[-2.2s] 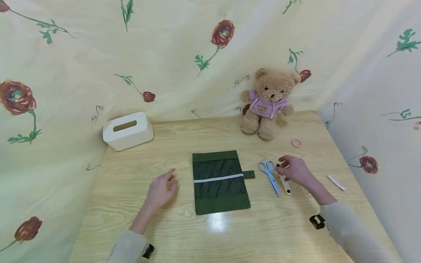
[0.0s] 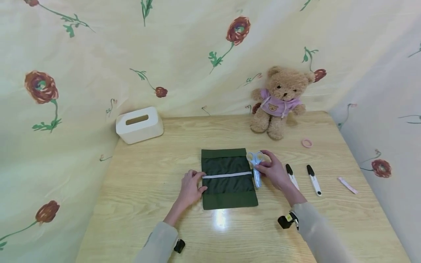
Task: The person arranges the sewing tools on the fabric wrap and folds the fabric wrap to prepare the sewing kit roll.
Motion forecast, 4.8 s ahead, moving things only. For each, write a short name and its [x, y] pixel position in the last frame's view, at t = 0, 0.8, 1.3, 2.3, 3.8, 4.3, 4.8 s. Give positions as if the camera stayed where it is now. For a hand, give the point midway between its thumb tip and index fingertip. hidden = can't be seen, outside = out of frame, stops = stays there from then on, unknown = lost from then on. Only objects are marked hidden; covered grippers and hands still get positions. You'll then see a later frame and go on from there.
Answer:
light blue scissors: [255, 167] [215, 156] [209, 156] [208, 167] [208, 174] stops
left hand: [214, 181] [213, 181] [212, 181] [212, 180] [212, 180] [214, 197] [213, 192]
right hand: [265, 158] [223, 147] [216, 149] [215, 159] [215, 167] [216, 167] [224, 163]

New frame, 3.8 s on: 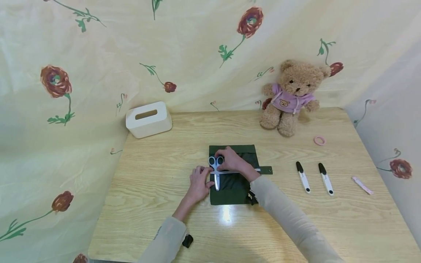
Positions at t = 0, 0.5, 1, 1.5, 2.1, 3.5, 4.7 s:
white thread snips with black cap: [303, 178] [303, 178] [303, 178] [303, 178] [303, 178] [255, 163] [226, 159]
left hand: [220, 176] [222, 193] [221, 189] [224, 174] [229, 176] stops
right hand: [223, 164] [224, 163] [233, 159] [309, 163] [307, 170] [262, 154] [233, 151]

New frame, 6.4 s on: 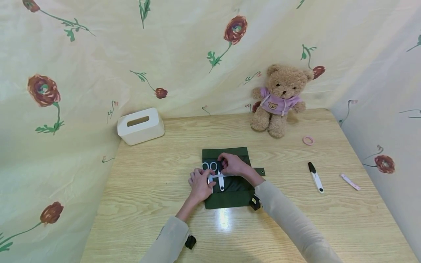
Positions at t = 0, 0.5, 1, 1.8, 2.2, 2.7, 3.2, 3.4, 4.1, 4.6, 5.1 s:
white thread snips with black cap: [316, 178] [316, 178] [316, 178] [315, 177] [315, 178] [309, 175] [288, 167] [279, 166] [255, 160] [239, 157] [230, 159]
left hand: [222, 179] [222, 179] [225, 176] [232, 176] stops
right hand: [227, 167] [248, 158] unknown

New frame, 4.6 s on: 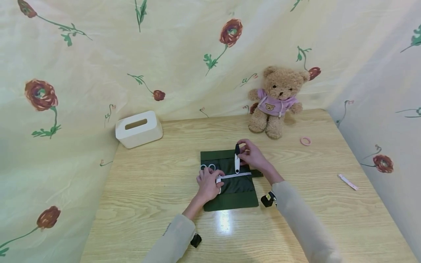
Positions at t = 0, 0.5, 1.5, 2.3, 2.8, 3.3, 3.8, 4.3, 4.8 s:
white thread snips with black cap: [237, 159] [228, 160] [226, 168] [226, 175] [227, 178] stops
right hand: [245, 149] [236, 150] [232, 158] [232, 163] [233, 166] [234, 165] [276, 156] [354, 171] [350, 176]

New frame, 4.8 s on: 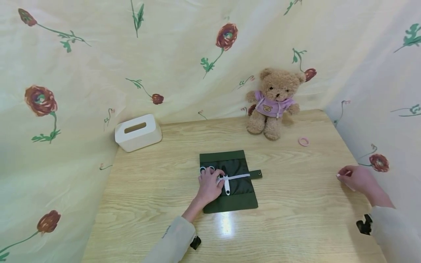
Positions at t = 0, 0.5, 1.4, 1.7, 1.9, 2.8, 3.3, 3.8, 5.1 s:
small pale pink stick tool: [344, 181] [339, 182] [277, 166] [256, 164] [246, 163] [231, 171] [231, 172] [232, 175] [234, 181]
right hand: [347, 176] [343, 178] [284, 160] [264, 158] [253, 157] [237, 165] [237, 167] [237, 167] [241, 171]

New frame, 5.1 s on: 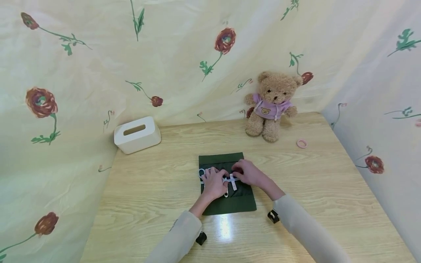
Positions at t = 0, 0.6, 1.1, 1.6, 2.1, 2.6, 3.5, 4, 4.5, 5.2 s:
left hand: [234, 179] [234, 163] [222, 165] [212, 176] [213, 188] [212, 196] [210, 190] [207, 179] [223, 189] [220, 190]
right hand: [239, 173] [234, 217] [246, 213] [257, 198] [259, 185] [260, 192] [258, 186] [258, 172] [255, 173] [248, 185]

